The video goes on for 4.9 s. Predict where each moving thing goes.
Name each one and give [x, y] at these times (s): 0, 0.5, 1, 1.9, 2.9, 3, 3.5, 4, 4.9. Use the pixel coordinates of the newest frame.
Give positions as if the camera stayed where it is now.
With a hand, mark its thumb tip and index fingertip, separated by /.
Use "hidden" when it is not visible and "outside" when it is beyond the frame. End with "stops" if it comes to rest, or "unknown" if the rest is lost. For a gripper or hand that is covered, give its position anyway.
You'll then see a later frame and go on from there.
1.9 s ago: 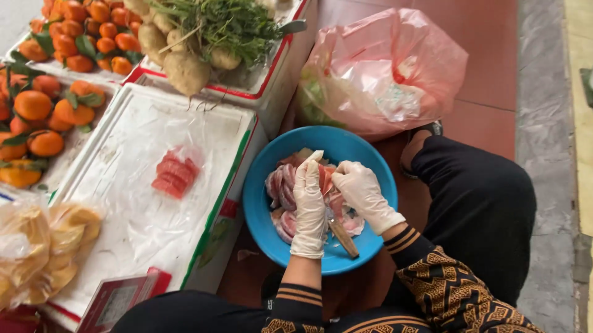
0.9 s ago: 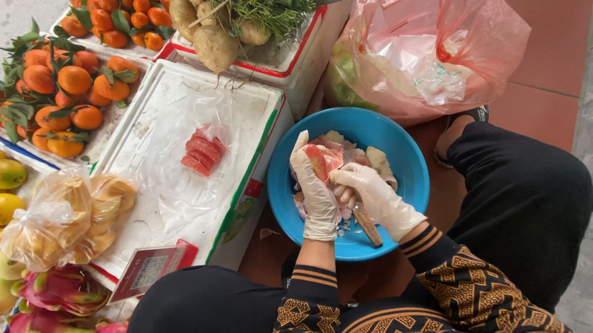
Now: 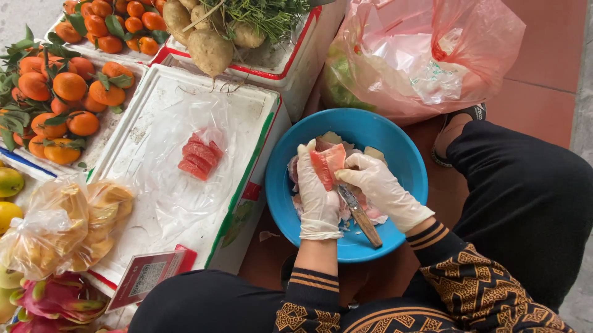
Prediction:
pink pomelo segment: [327, 166] [336, 172] [328, 155] [351, 144] [343, 148] [342, 148] [347, 153] [347, 164] [321, 157]
left hand: [293, 145]/[309, 143] [324, 143]/[339, 142] [321, 140]/[310, 133] [360, 152]/[343, 131] [352, 153]/[341, 136] [354, 152]/[339, 134] [349, 153]/[350, 132] [337, 150]/[347, 139] [308, 143]/[308, 137]
right hand: [338, 172]/[339, 168] [371, 150]/[370, 144] [342, 169]/[338, 145] [368, 133]/[368, 122] [367, 147]/[361, 140] [366, 147]/[362, 139] [362, 156]/[355, 150] [360, 149]/[357, 146] [329, 180]/[329, 179]

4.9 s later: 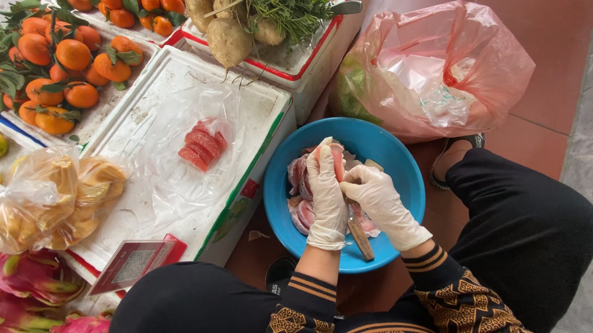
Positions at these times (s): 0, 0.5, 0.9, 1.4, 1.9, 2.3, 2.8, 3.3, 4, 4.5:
pink pomelo segment: [335, 162] [343, 169] [349, 172] [349, 175] [333, 170] [316, 166] [317, 159] [349, 164] [348, 167] [354, 167]
left hand: [325, 146]/[324, 141] [337, 143]/[332, 143] [346, 149]/[346, 154] [343, 149]/[347, 151] [314, 144]/[329, 142] [295, 143]/[313, 137] [281, 144]/[309, 129] [340, 149]/[339, 139] [343, 152]/[344, 144] [348, 150]/[347, 141]
right hand: [340, 185]/[340, 184] [368, 164]/[366, 160] [377, 158]/[384, 115] [361, 161]/[365, 154] [363, 158]/[369, 155] [362, 166]/[371, 158] [352, 171]/[354, 164] [362, 167]/[358, 158] [365, 167]/[362, 162] [368, 168]/[365, 165]

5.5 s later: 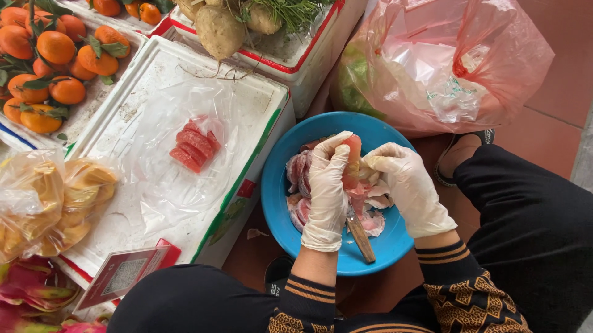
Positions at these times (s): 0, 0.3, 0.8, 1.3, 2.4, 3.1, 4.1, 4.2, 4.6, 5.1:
pink pomelo segment: [352, 162] [355, 161] [347, 163] [347, 163] [338, 161] [345, 158] [351, 157] [352, 154] [342, 155] [337, 156]
left hand: [347, 145]/[343, 137] [351, 147]/[344, 138] [341, 146]/[339, 139] [339, 145]/[338, 138] [329, 142]/[328, 134] [339, 143]/[331, 132] [346, 143]/[337, 131] [351, 145]/[340, 131] [336, 142]/[327, 130] [327, 140]/[320, 129]
right hand: [370, 163]/[369, 159] [367, 160]/[366, 156] [365, 169]/[361, 164] [365, 168]/[359, 162] [385, 157]/[379, 155] [355, 155]/[357, 147] [360, 155]/[360, 149] [363, 154]/[362, 150] [358, 156]/[360, 144] [369, 163]/[366, 160]

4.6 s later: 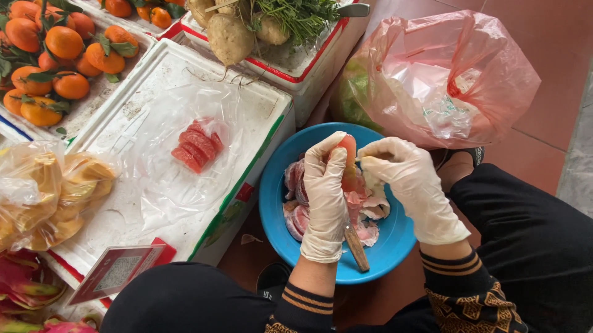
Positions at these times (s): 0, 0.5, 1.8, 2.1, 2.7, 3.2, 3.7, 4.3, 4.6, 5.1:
pink pomelo segment: [347, 162] [342, 163] [350, 157] [349, 157] [340, 164] [337, 165] [347, 157] [335, 161] [342, 165] [328, 168]
left hand: [343, 150]/[334, 138] [334, 148]/[327, 137] [353, 150]/[344, 138] [354, 152]/[344, 140] [328, 148]/[327, 136] [324, 147]/[328, 135] [343, 149]/[338, 137] [324, 147]/[322, 135] [330, 147]/[329, 134] [312, 150]/[320, 134]
right hand: [362, 164]/[364, 153] [372, 171]/[369, 168] [355, 172]/[357, 165] [358, 170]/[362, 166] [362, 169]/[364, 159] [357, 172]/[357, 172] [349, 176]/[354, 172] [359, 174]/[361, 167] [351, 184]/[350, 176] [387, 173]/[388, 179]

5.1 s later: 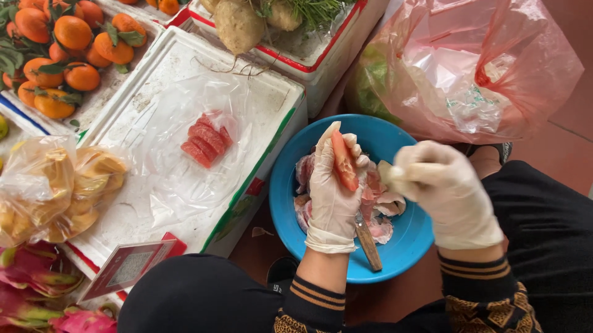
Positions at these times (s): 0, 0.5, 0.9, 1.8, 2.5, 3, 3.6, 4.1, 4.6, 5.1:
pink pomelo segment: [344, 161] [332, 164] [349, 161] [342, 162] [333, 167] [316, 163] [332, 166] [334, 165] [351, 164] [351, 171]
wooden-handled knife: [364, 236] [364, 236] [364, 236] [364, 236] [365, 240] [380, 197] [414, 228] [379, 260] [374, 249] [372, 233]
left hand: [327, 142]/[335, 125] [310, 143]/[336, 129] [333, 143]/[346, 134] [319, 142]/[337, 122] [304, 133]/[329, 133] [287, 138]/[305, 133] [307, 145]/[324, 142] [312, 144]/[330, 143] [328, 145]/[348, 137] [329, 146]/[341, 132]
right hand: [408, 169]/[409, 175] [379, 179]/[374, 166] [361, 188]/[359, 177] [378, 175]/[380, 139] [346, 221]/[360, 189] [392, 173]/[380, 189] [412, 212]/[397, 181] [371, 264]/[363, 210] [374, 250]/[361, 194] [376, 240]/[363, 193]

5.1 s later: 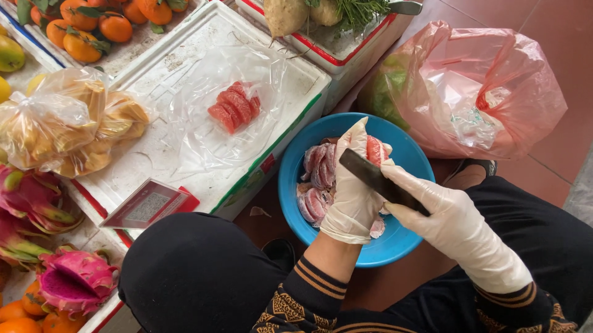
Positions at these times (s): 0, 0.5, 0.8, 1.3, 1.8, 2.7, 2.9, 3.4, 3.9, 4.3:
pink pomelo segment: [374, 154] [376, 154] [360, 152] [365, 151] [380, 148] [385, 155] [389, 158] [397, 155] [422, 171] [413, 157]
wooden-handled knife: [400, 195] [469, 178] [394, 215] [391, 210] [399, 191] [458, 240] [415, 210] [414, 207] [423, 192] [428, 214]
left hand: [361, 127]/[370, 118] [357, 121]/[368, 106] [334, 124]/[350, 108] [344, 123]/[357, 105] [366, 118]/[378, 104] [377, 120]/[400, 102] [379, 122]/[396, 105] [382, 125]/[396, 104] [415, 130]/[429, 110] [409, 126]/[410, 94]
right hand: [391, 214]/[388, 170] [459, 180]/[437, 150] [386, 235]/[405, 164] [379, 226]/[395, 167] [393, 211]/[397, 166] [435, 207]/[437, 149] [408, 220]/[415, 161] [410, 218]/[418, 154] [419, 209]/[419, 160] [441, 220]/[435, 155]

